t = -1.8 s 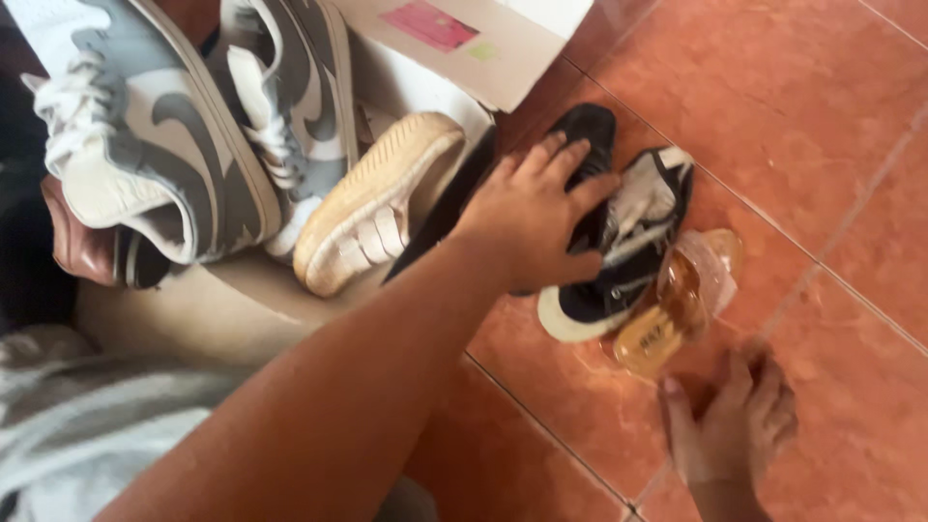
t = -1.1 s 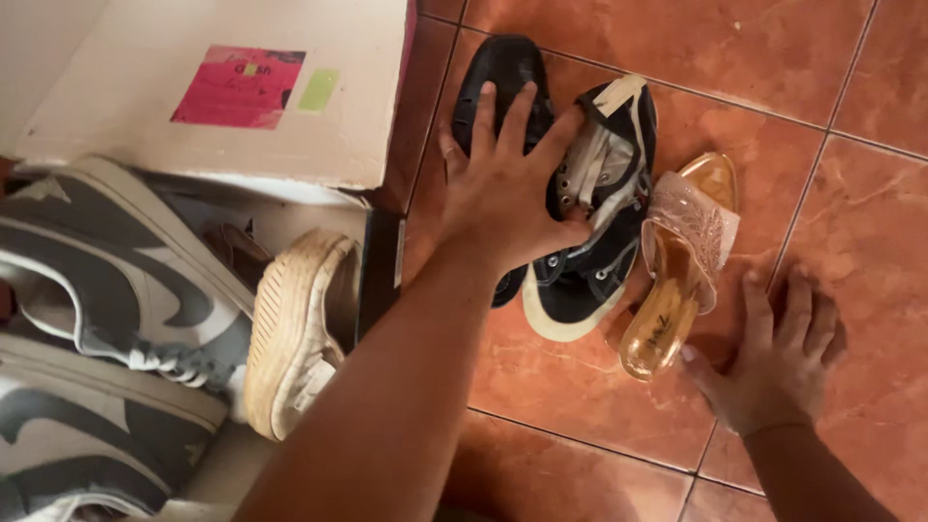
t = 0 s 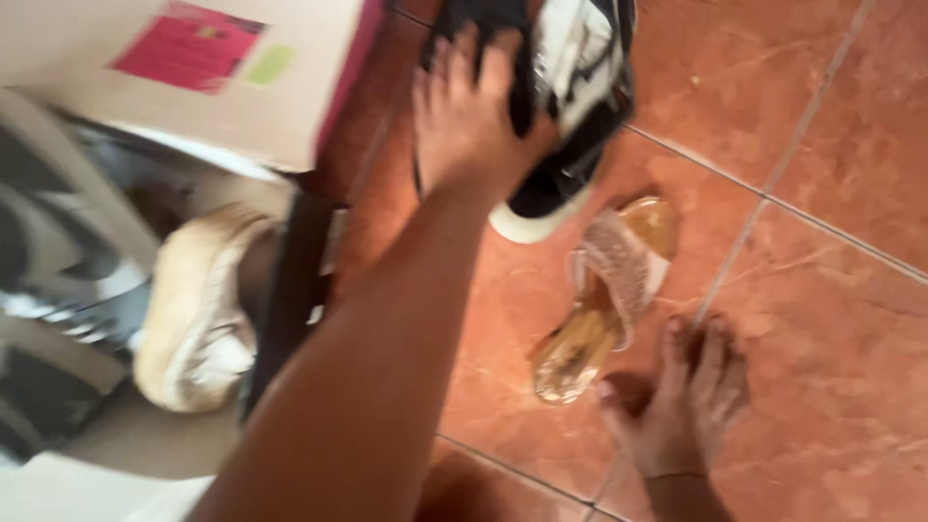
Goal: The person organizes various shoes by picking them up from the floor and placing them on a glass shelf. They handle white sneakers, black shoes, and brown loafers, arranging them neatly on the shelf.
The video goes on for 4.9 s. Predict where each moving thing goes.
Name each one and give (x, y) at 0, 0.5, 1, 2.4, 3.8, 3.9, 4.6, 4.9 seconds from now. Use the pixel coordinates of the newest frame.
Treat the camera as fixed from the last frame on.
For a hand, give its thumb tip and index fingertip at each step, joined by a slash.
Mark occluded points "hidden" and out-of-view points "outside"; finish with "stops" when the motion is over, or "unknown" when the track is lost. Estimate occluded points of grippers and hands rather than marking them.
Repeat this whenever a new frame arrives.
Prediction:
black leather loafer: (478, 51) (281, 390) hidden hidden hidden hidden hidden hidden
black canvas sneaker with white toe: (568, 116) (480, 322) (480, 322) hidden hidden hidden hidden hidden
left hand: (549, 125)/(505, 28) (338, 460)/(322, 380) outside unknown
right hand: (601, 383)/(674, 320) (582, 433)/(655, 409) outside unknown

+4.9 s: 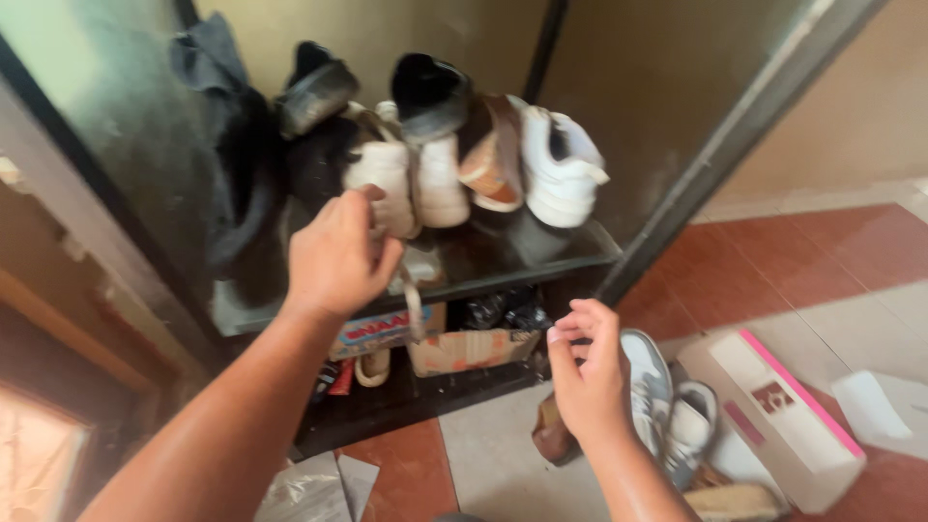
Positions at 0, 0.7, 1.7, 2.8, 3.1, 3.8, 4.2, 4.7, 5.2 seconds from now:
brown cross-strap sandal: (493, 155) (493, 155) (468, 137) (356, 98) (330, 111) stops
white chunky sneaker: (441, 181) (441, 181) (441, 181) (441, 181) (441, 181) (426, 203) (430, 228) (429, 239) (572, 236)
left hand: (391, 235)/(377, 194) (407, 244)/(393, 190) (399, 266)/(362, 186) (412, 257)/(376, 176) (399, 249)/(371, 181) (381, 250)/(388, 179) (382, 248)/(375, 159) (382, 250)/(367, 173) (373, 240)/(359, 170)
right hand: (555, 335)/(577, 304) (543, 259)/(590, 208) (485, 134)/(522, 82) (380, 137)/(431, 86) (429, 173)/(485, 122) (403, 227)/(444, 192) (417, 268)/(463, 230) (411, 278)/(461, 251) (594, 327)/(609, 272)

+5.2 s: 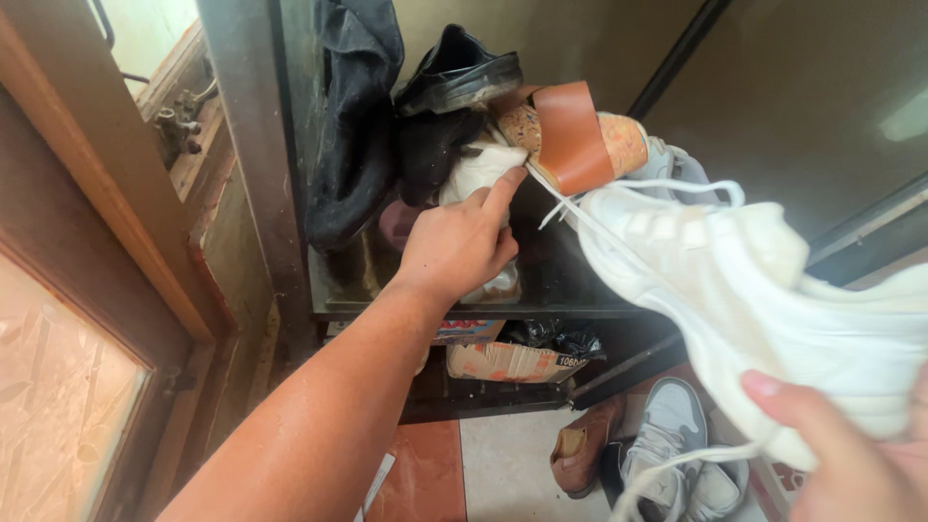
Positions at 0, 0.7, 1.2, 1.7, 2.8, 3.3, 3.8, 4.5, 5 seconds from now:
white chunky sneaker: (747, 297) (859, 222) (757, 181) (651, 156) stops
off-white sneaker with loose laces: (481, 171) (481, 171) (481, 171) (481, 171) (509, 180) (505, 172) (542, 186) (535, 150) (549, 176)
left hand: (505, 236)/(518, 166) (508, 228)/(530, 169) (504, 236)/(521, 183) (515, 238)/(520, 184) (499, 199)/(488, 191) (492, 198)/(481, 190) (498, 198)/(476, 171) (506, 254)/(490, 233) (522, 296)/(489, 175)
right hand: (737, 394)/(763, 341) (762, 370)/(811, 323) (744, 243)/(802, 216) (631, 200)/(703, 183) (597, 265)/(584, 249) (486, 168)/(538, 99) (572, 137)/(585, 119) (503, 248)/(501, 233) (509, 248)/(516, 223)

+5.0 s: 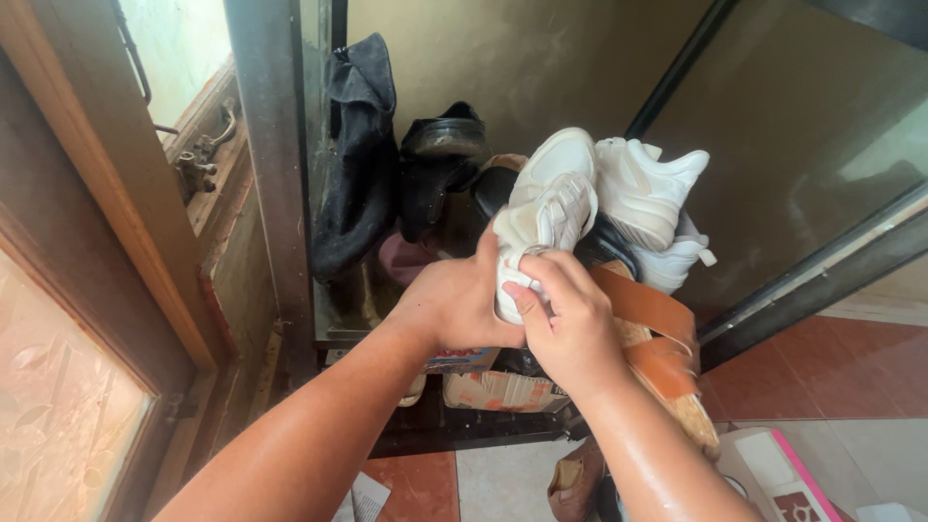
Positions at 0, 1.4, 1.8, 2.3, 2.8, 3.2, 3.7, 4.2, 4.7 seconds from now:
brown cross-strap sandal: (655, 348) hidden hidden hidden hidden hidden hidden outside outside
off-white sneaker with loose laces: (545, 218) (530, 181) (532, 192) (540, 198) (532, 199) (528, 209) (518, 245) stops
left hand: (521, 333)/(487, 215) (521, 305)/(505, 213) (540, 298)/(504, 205) (552, 300)/(510, 207) (550, 308)/(503, 217) (546, 306)/(500, 214) (643, 474)/(618, 404) outside outside
right hand: (510, 288)/(516, 264) (542, 263)/(547, 282) (601, 230)/(596, 222) (559, 292)/(560, 270) (550, 242)/(551, 224) (585, 297)/(595, 258) outside outside outside

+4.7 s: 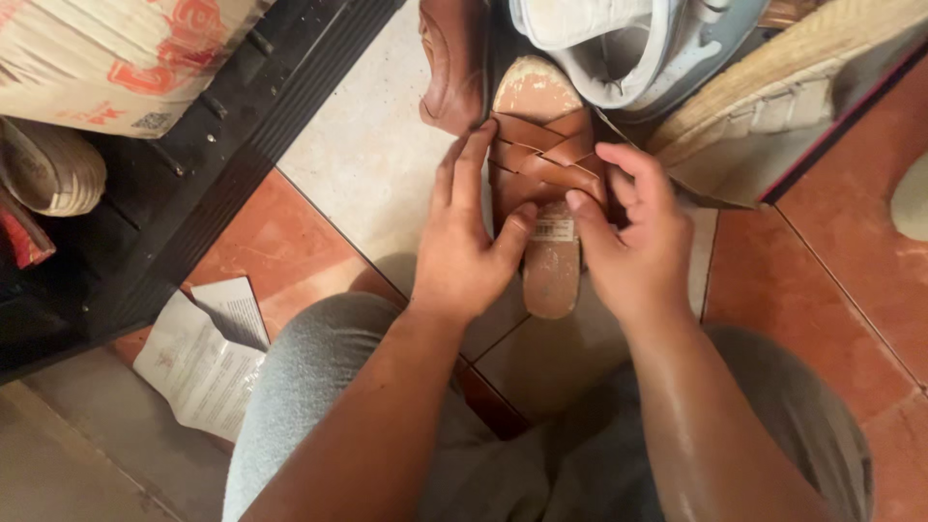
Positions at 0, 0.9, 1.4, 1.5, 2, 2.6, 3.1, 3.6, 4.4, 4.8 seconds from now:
brown cross-strap sandal: (545, 181) (579, 69) hidden hidden hidden hidden hidden hidden hidden hidden
cream slip-on shoe: (776, 87) (776, 87) (776, 87) (776, 87) (776, 87) (776, 87) (776, 87) (776, 87) (880, 43) outside
left hand: (522, 209)/(481, 123) (575, 203)/(544, 71) unknown
right hand: (571, 193)/(600, 143) (635, 199)/(606, 113) unknown

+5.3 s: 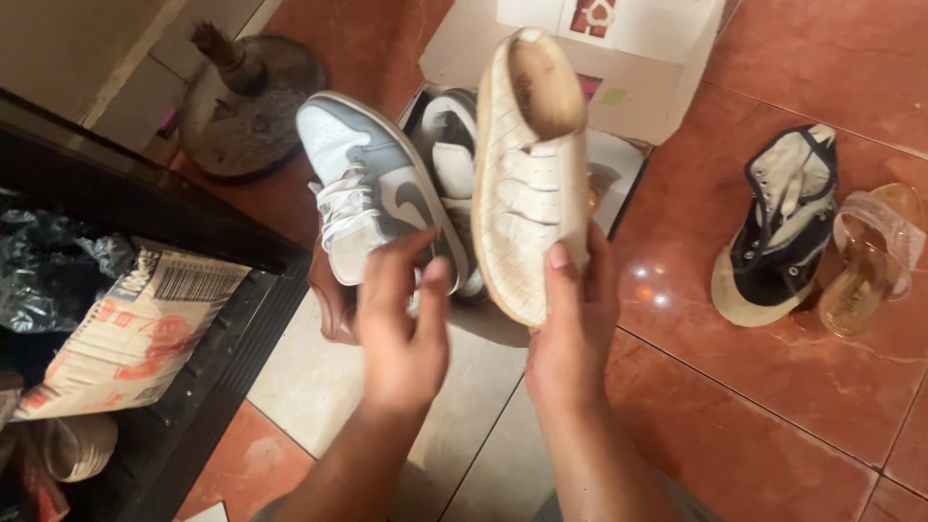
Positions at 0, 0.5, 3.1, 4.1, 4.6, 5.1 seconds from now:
cream slip-on shoe: (531, 177) (457, 195) hidden hidden hidden hidden
brown leather loafer: (332, 302) (325, 277) hidden hidden hidden hidden
left hand: (437, 270)/(429, 237) (358, 323)/(333, 324) unknown
right hand: (555, 249)/(574, 211) (467, 277)/(511, 228) unknown

